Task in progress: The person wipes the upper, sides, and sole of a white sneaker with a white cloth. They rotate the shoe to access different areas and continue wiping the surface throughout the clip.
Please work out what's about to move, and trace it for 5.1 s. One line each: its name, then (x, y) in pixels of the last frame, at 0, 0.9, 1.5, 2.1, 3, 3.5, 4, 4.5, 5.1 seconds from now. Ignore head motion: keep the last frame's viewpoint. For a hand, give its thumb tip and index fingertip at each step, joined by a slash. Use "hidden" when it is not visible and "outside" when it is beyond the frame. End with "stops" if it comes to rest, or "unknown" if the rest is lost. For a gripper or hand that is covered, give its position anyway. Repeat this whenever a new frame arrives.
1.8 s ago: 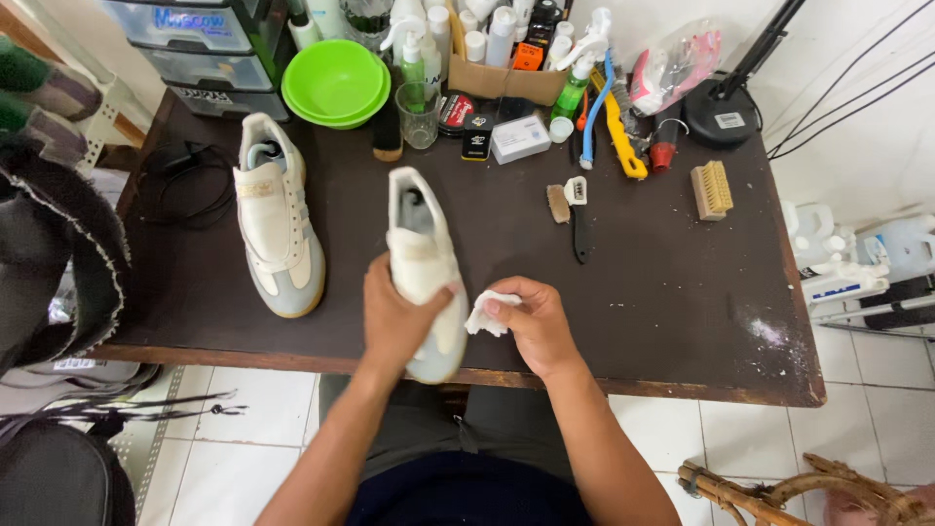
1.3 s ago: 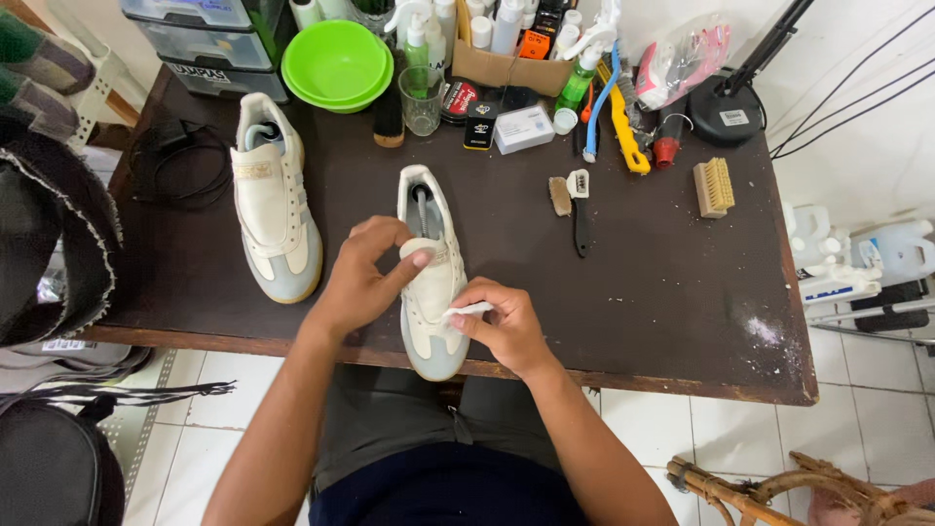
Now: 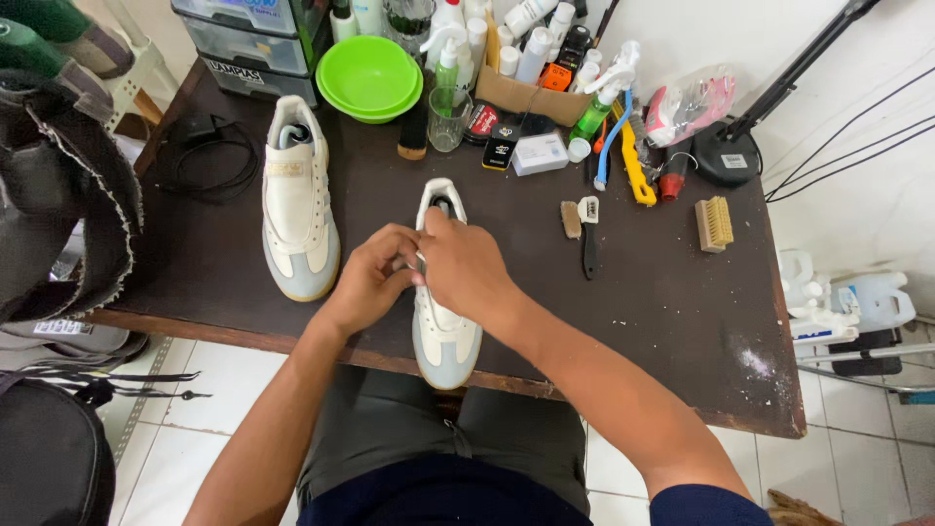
small white cloth: hidden (490, 250) (490, 259) (519, 308) (517, 290) (503, 303) (459, 300) (453, 300) (439, 299)
left hand: (428, 282)/(417, 271) (418, 255)/(430, 249) (424, 257)/(433, 259) (459, 261)/(439, 255) (441, 262)/(442, 245) (445, 270)/(446, 246) (448, 268)/(454, 250) (445, 263)/(456, 250) (437, 259)/(458, 245)
right hand: (425, 266)/(436, 267) (451, 259)/(461, 263) (447, 269)/(454, 274) (518, 307)/(513, 268) (510, 317)/(525, 277) (492, 312)/(494, 301) (457, 296)/(471, 293) (457, 302)/(470, 263) (436, 294)/(456, 261)

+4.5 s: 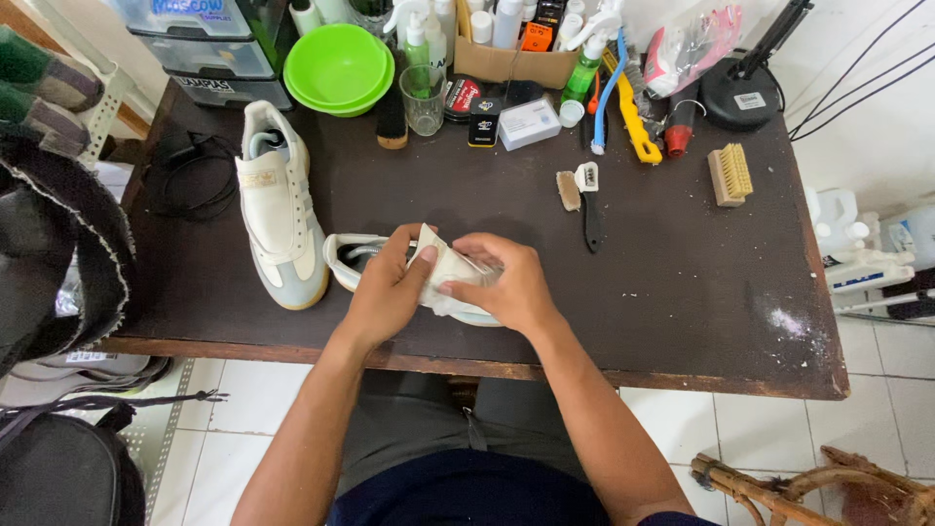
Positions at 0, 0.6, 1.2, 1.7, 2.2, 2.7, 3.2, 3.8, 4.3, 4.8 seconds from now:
white and pale blue sneaker: (427, 276) (427, 275) (431, 276) (430, 276) (430, 275) (429, 273) (431, 278) (452, 285) stops
small white cloth: (441, 294) (427, 294) (465, 293) (437, 295) (430, 295) (468, 286) (476, 291) (469, 303) (456, 287) (461, 310)
left hand: (426, 258)/(438, 242) (417, 254)/(440, 236) (419, 260)/(440, 239) (419, 258)/(441, 237) (421, 260)/(440, 237) (423, 260)/(442, 240) (444, 258)/(437, 254) (460, 281)/(464, 246) (455, 257)/(480, 239) (458, 249)/(484, 235)
right hand: (444, 296)/(455, 253) (423, 289)/(441, 253) (459, 298)/(453, 253) (440, 297)/(452, 255) (432, 292)/(445, 260) (462, 285)/(456, 255) (473, 292)/(463, 259) (473, 300)/(479, 293) (460, 276)/(471, 253) (452, 304)/(477, 260)

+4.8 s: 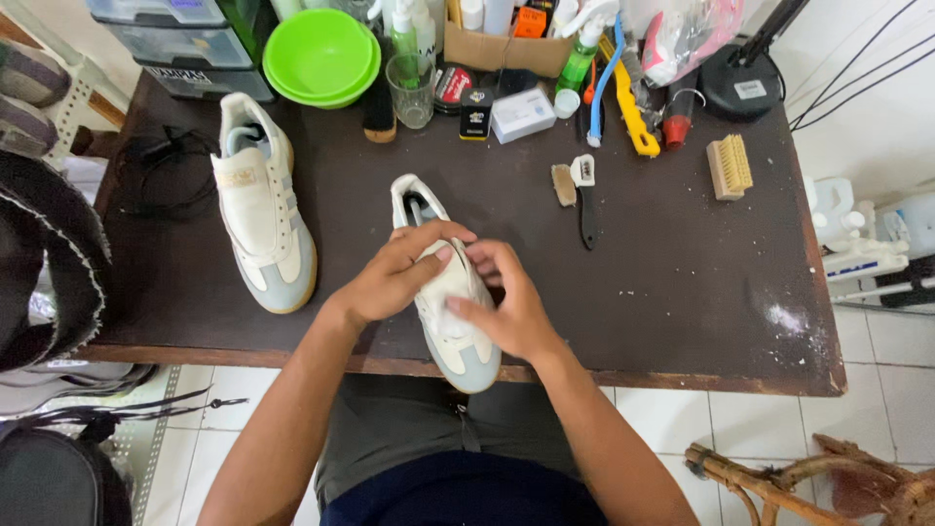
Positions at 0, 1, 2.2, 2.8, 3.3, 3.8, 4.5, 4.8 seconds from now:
small white cloth: (453, 314) (462, 325) (458, 304) (455, 269) (454, 269) (455, 281) (462, 281) (459, 292)
left hand: (448, 252)/(476, 237) (446, 249)/(475, 226) (433, 232)/(477, 223) (441, 278)/(446, 233) (438, 280)/(438, 255) (443, 280)/(441, 259) (445, 280)/(452, 248) (428, 285)/(423, 216)
right hand: (443, 309)/(470, 261) (465, 332)/(471, 260) (452, 299)/(471, 263) (460, 268)/(461, 253) (445, 264)/(444, 257) (450, 286)/(449, 278) (455, 278)/(449, 261) (459, 265)/(458, 273)

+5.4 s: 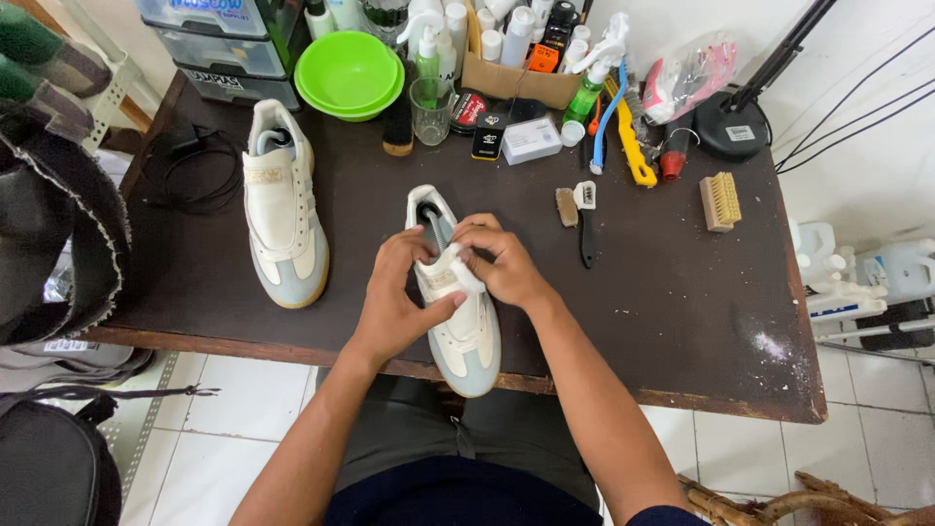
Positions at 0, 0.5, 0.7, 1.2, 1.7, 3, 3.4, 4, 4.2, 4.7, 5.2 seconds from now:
small white cloth: (465, 278) (470, 330) (475, 348) (473, 351) (485, 322) (485, 323) (483, 323) (474, 323) (469, 324) (463, 324) (471, 327)
left hand: (465, 305)/(428, 276) (465, 320)/(416, 243) (465, 318)/(429, 251) (470, 305)/(433, 242) (469, 306)/(434, 246) (442, 303)/(425, 244) (442, 309)/(426, 245) (441, 313)/(427, 246) (440, 317)/(426, 244) (425, 325)/(416, 251) (429, 319)/(421, 252)
right hand: (458, 260)/(456, 263) (474, 324)/(485, 311) (482, 346)/(487, 335) (476, 350)/(473, 338) (474, 323)/(478, 308) (474, 329)/(482, 295) (471, 332)/(479, 285) (471, 349)/(448, 252) (455, 347)/(454, 242) (442, 339)/(474, 242) (458, 351)/(465, 250)

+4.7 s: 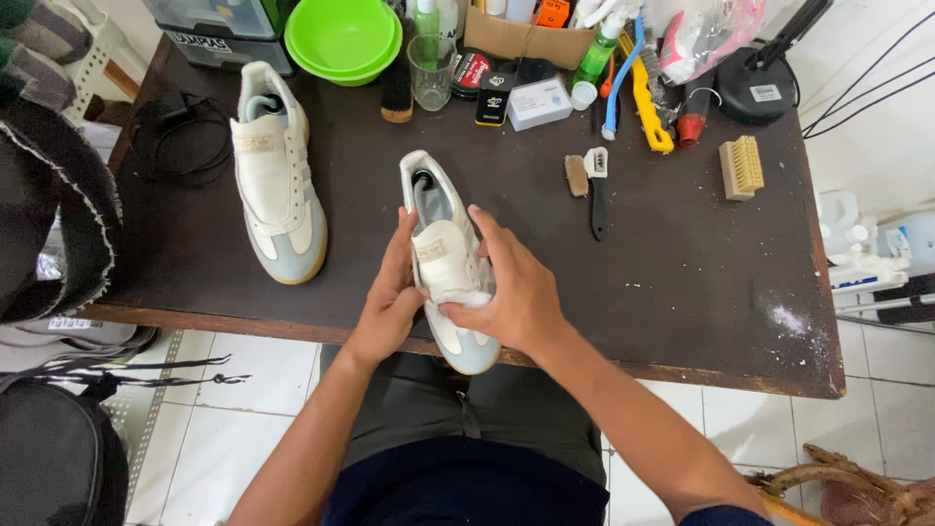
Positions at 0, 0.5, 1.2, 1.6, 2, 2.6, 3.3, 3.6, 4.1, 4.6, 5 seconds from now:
white and pale blue sneaker: (449, 263) (451, 265) (449, 263) (450, 265) (451, 264) (450, 265) (458, 267) (458, 271) (467, 271) stops
small white cloth: (463, 300) (472, 302) (454, 299) (462, 303) (457, 294) (485, 288) (498, 281) (501, 275) (508, 288) (483, 274) (483, 306)
left hand: (424, 300)/(414, 223) (428, 294)/(418, 224) (428, 291)/(415, 220) (436, 294)/(416, 217) (423, 280)/(414, 221) (416, 279)/(405, 229) (476, 251)/(457, 239) (465, 255)/(462, 237) (490, 251)/(486, 236) (478, 247)/(474, 241) (480, 245)/(482, 234)
right hand: (442, 315)/(474, 212) (459, 327)/(465, 221) (441, 311)/(474, 219) (448, 319)/(464, 189) (439, 300)/(470, 212) (478, 290)/(481, 260) (493, 272)/(499, 267) (507, 271)/(511, 265) (514, 288)/(519, 286) (489, 276)/(496, 258) (484, 305)/(491, 256)

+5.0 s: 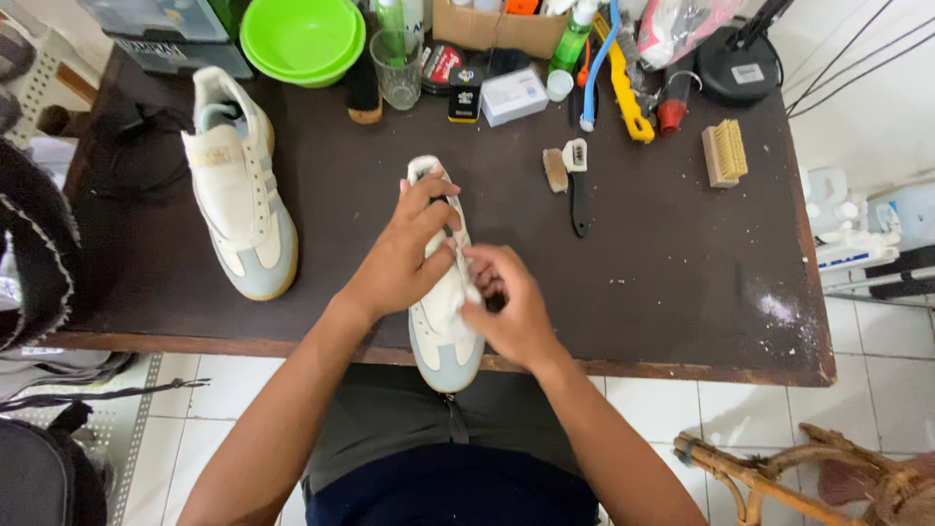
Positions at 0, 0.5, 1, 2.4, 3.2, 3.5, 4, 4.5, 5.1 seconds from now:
white and pale blue sneaker: (443, 278) (436, 277) (438, 276) (431, 282) (430, 285) (433, 284) (435, 281) (428, 264) (431, 270)
small white cloth: (463, 314) (454, 302) (447, 263) (426, 290) (454, 285) (426, 281) (474, 321) (432, 332) (449, 281)
left hand: (454, 253)/(455, 241) (443, 232)/(465, 232) (422, 233)/(449, 236) (402, 251)/(430, 196) (404, 252)/(426, 197) (407, 250)/(426, 199) (443, 295)/(397, 232) (457, 369)/(392, 250) (443, 361)/(400, 243)
right hand: (464, 313)/(468, 261) (462, 296)/(469, 263) (454, 260)/(464, 248) (427, 291)/(441, 287) (434, 302)/(436, 260) (428, 280)/(439, 263) (472, 328)/(480, 299) (421, 329)/(442, 313) (457, 280)/(473, 287)

